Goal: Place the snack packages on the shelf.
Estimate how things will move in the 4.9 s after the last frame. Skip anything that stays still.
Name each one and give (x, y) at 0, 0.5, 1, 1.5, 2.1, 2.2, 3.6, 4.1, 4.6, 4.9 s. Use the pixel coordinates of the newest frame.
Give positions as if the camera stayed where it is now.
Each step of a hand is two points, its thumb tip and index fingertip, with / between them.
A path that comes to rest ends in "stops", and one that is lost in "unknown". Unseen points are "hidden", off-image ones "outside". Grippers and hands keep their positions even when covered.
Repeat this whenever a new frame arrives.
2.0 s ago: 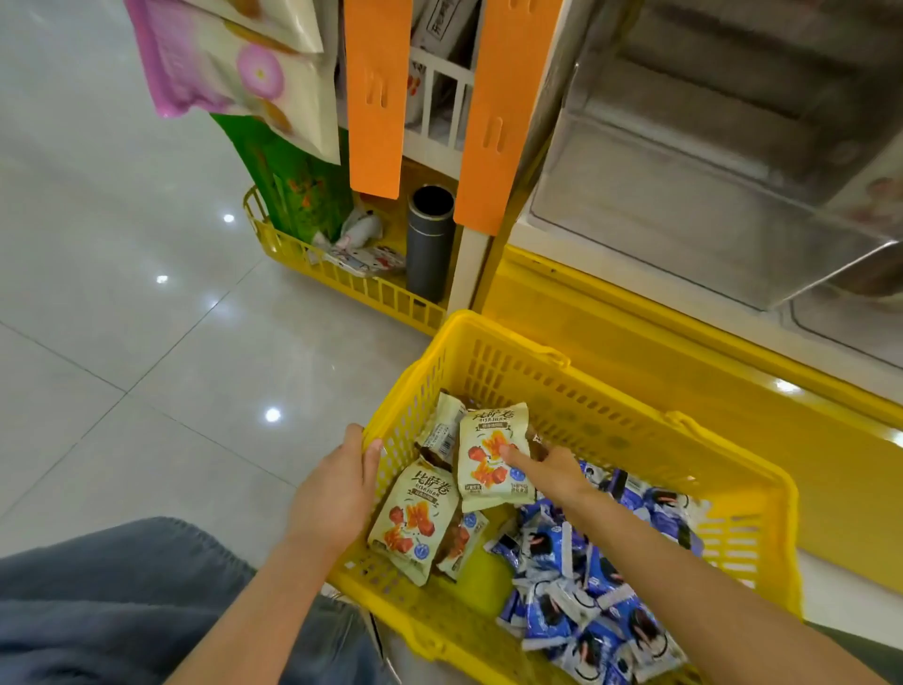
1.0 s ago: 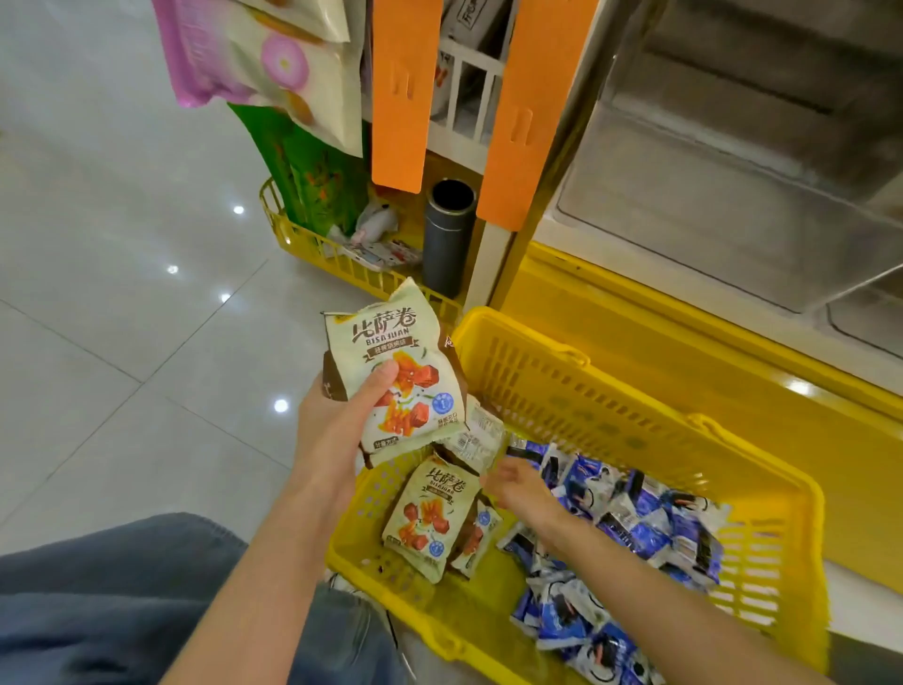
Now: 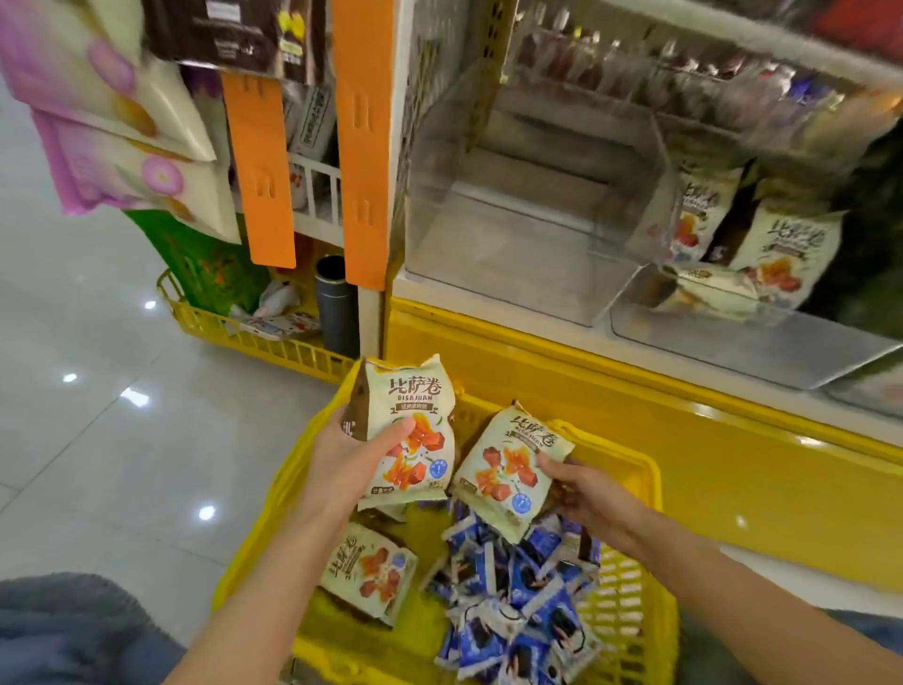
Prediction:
cream and brown pizza roll snack bag: (405, 431) (589, 373) (641, 328) (646, 308) (619, 269) (606, 267) (587, 238) (630, 305) (821, 173) (703, 269)
cream and brown pizza roll snack bag: (511, 469) (822, 370) (860, 239) (805, 290) (820, 301) stops
cream and brown pizza roll snack bag: (710, 292) (710, 292) (710, 292) (710, 292) (710, 292) (709, 288) (693, 242) (725, 191) stops
left hand: (417, 419)/(395, 402) (639, 381)/(595, 323) (691, 324)/(652, 279) (692, 294)/(655, 259) (665, 245)/(624, 215) (657, 236)/(611, 211) (620, 197)/(581, 183) (689, 292)/(646, 243) (664, 237)/(652, 181) (639, 255)/(615, 263)
right hand: (528, 459)/(524, 464) (866, 367)/(820, 356) (899, 222)/outside (794, 278)/(850, 186) (738, 268)/(734, 265) (719, 280)/(712, 276) (695, 208)/(695, 184) (640, 274)/(620, 217) (843, 152)/outside (693, 244)/(711, 189)

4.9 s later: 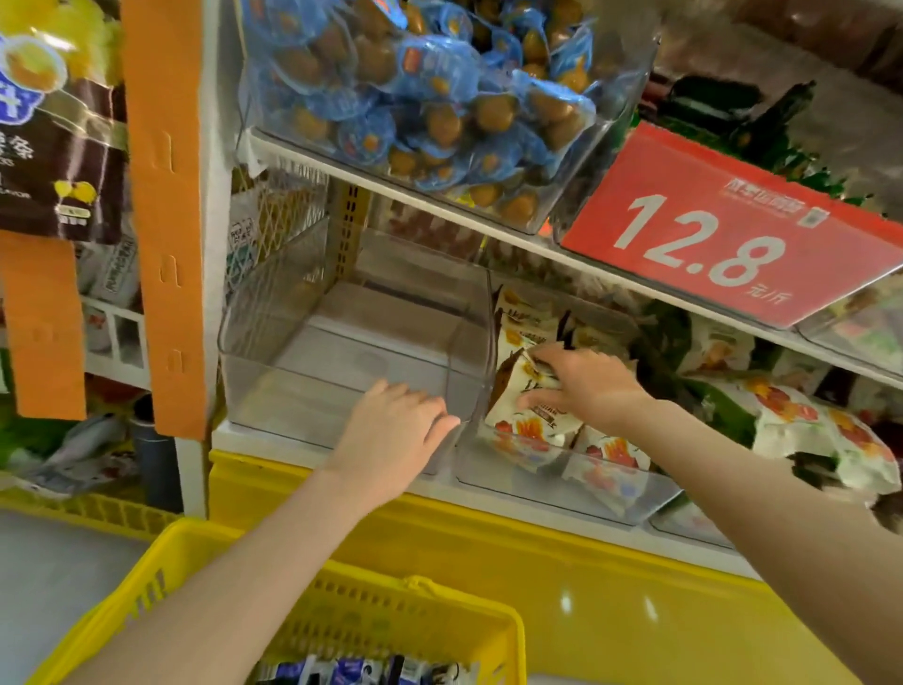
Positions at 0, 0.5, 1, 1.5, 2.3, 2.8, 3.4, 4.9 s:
cream and brown pizza roll snack bag: outside outside outside outside (171, 684) outside (163, 654) (55, 650)
left hand: (459, 412)/(447, 413) (448, 414)/(443, 418) (430, 448)/(438, 400) (63, 662)/(70, 633) (47, 668)/outside (45, 667)/outside (161, 673)/(132, 621) (62, 638)/(43, 619)
right hand: (512, 396)/(526, 344) (503, 381)/(521, 340) (492, 514)/(503, 447) (288, 681)/(305, 628) (148, 672)/(211, 627) (163, 671)/(182, 658) (199, 593)/(211, 612) outside

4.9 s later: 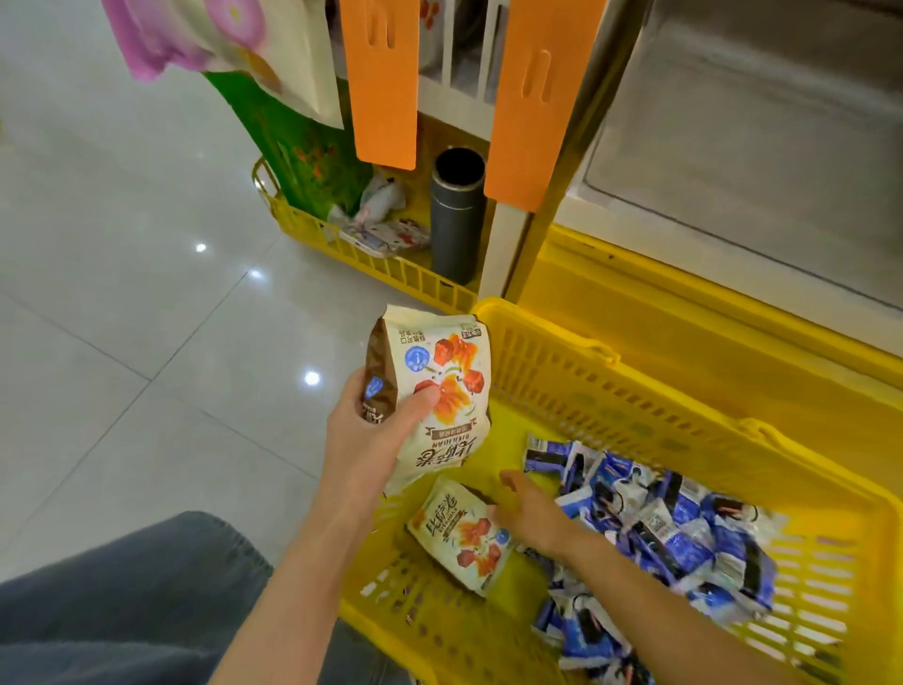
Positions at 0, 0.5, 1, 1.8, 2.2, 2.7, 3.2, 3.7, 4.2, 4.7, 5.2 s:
cream and brown pizza roll snack bag: (430, 398) (451, 410) (479, 423) outside outside outside outside outside outside outside outside
cream and brown pizza roll snack bag: (461, 534) (472, 538) (623, 487) hidden outside outside outside outside outside outside outside
left hand: (438, 393)/(416, 369) (466, 411)/(441, 379) (502, 413)/(462, 392) outside outside outside outside outside outside outside unknown
right hand: (485, 505)/(499, 470) (469, 532)/(488, 519) (627, 482)/(645, 466) unknown

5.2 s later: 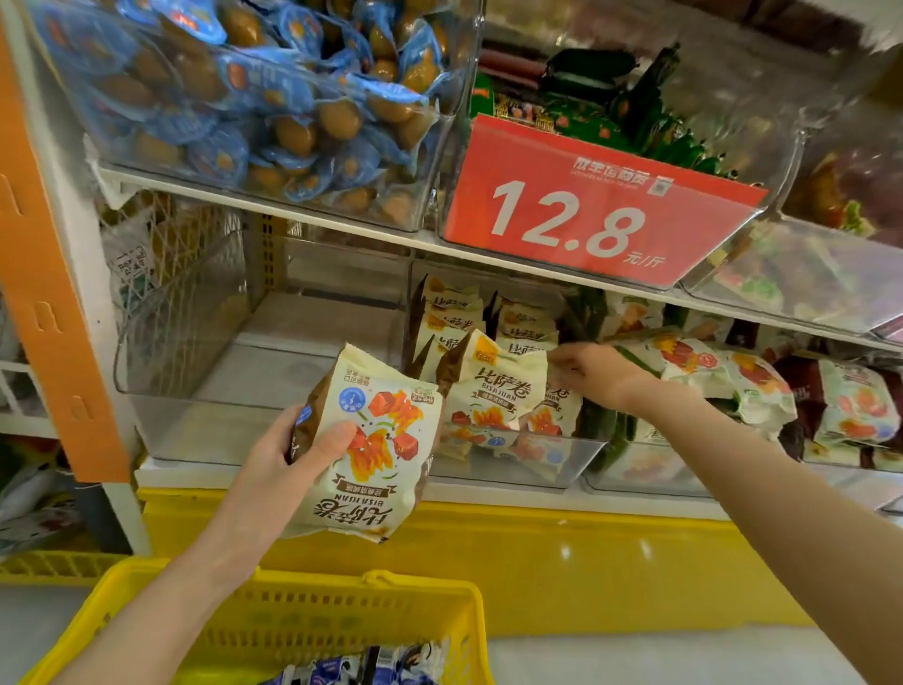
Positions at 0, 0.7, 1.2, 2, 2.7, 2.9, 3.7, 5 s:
cream and brown pizza roll snack bag: (449, 403) (449, 403) (449, 403) (449, 403) (449, 403) (442, 333) (454, 334) (454, 347)
cream and brown pizza roll snack bag: (547, 417) (547, 417) (547, 417) (547, 417) (547, 417) (547, 417) (547, 417) (547, 362)
cream and brown pizza roll snack bag: (367, 442) (367, 424) (399, 417) (474, 344) (472, 395) (471, 393) (448, 412) (454, 413)
cream and brown pizza roll snack bag: (492, 391) (492, 391) (547, 393) (544, 398) (544, 398) (544, 398) (544, 398) (542, 428)
left hand: (350, 439)/(349, 403) (343, 411)/(345, 386) (383, 406)/(379, 382) (378, 368)/(382, 356) (432, 338)/(442, 326) (445, 346)/(444, 343) (432, 319)/(440, 310) (531, 336)/(534, 337)
right hand: (550, 378)/(544, 357) (538, 329)/(532, 319) (532, 403)/(544, 355) (479, 338)/(497, 296) (458, 398)/(461, 353) (460, 400)/(467, 346) (427, 365)/(426, 354) (530, 393)/(534, 384)

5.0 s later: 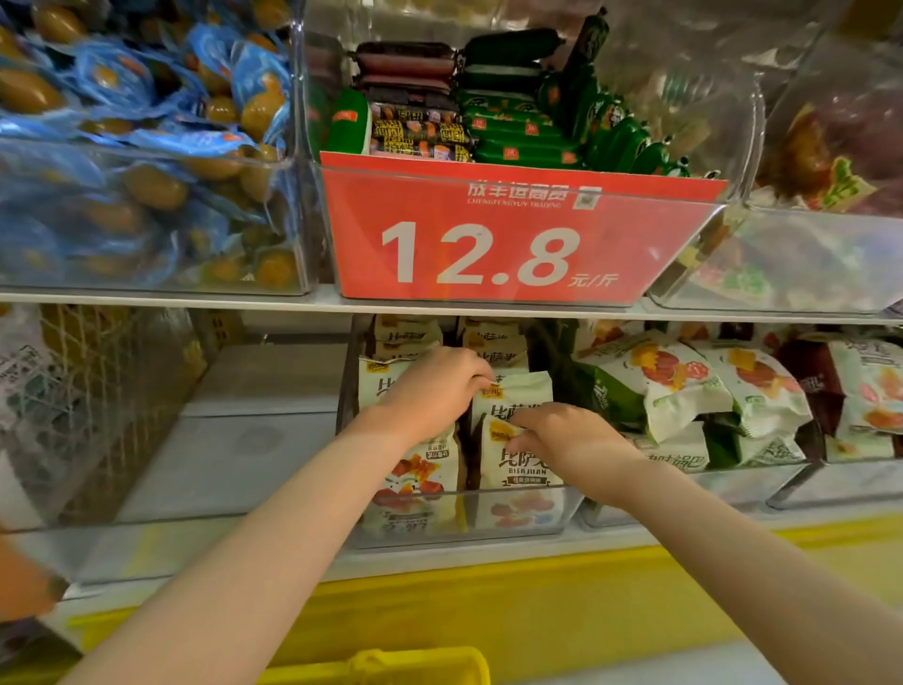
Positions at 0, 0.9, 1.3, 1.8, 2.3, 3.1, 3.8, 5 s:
cream and brown pizza roll snack bag: (521, 473) (539, 448) stops
left hand: (491, 372)/(497, 370) (373, 486)/(387, 455) outside outside outside outside outside outside
right hand: (501, 436)/(506, 420) (462, 514)/(474, 444) outside outside outside outside outside outside

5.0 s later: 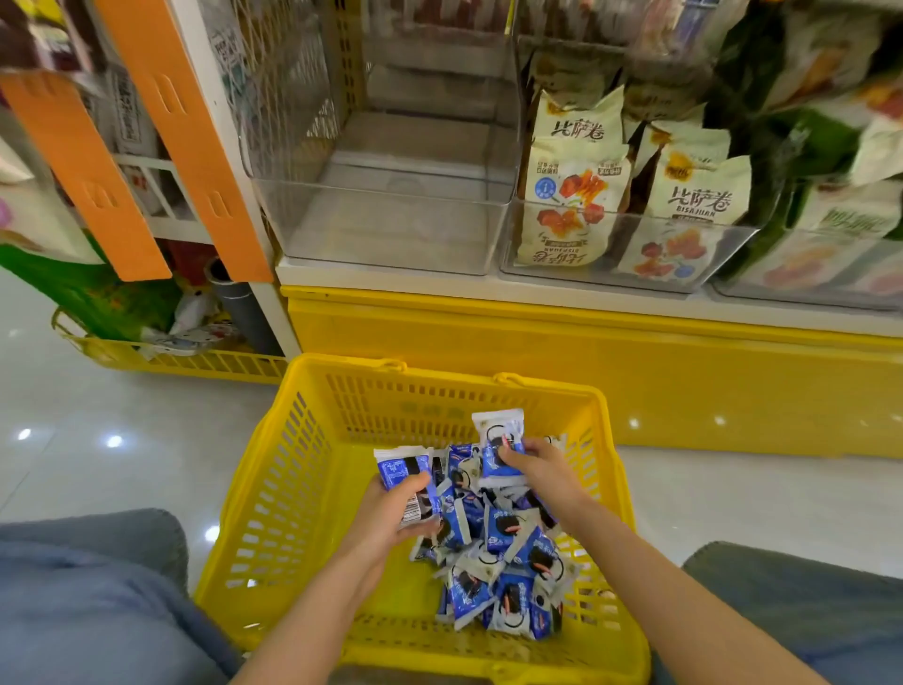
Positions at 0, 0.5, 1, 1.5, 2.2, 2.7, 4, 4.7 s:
small blue and white cookie packet: (406, 484) (401, 379) (319, 229) (271, 149) (260, 154) (249, 176) (209, 168) (218, 131)
small blue and white cookie packet: hidden (409, 328) (327, 167) (272, 87) (262, 94) (284, 142) (363, 92) (414, 126)
small blue and white cookie packet: (499, 448) (480, 360) (434, 188) (391, 110) (356, 116) (331, 104) stops
left hand: (432, 471)/(421, 464) (450, 360)/(439, 341) (358, 210)/(337, 184) (292, 120)/(280, 106) (271, 120)/(267, 108) (274, 143)/(256, 122) (206, 127)/(196, 103) (219, 107)/(220, 99)
right hand: (495, 445)/(512, 439) (489, 342)/(477, 340) (433, 190)/(447, 200) (386, 112)/(404, 110) (359, 112)/(367, 88) (275, 92)/(271, 129) (346, 81)/(360, 94) (408, 130)/(416, 114)

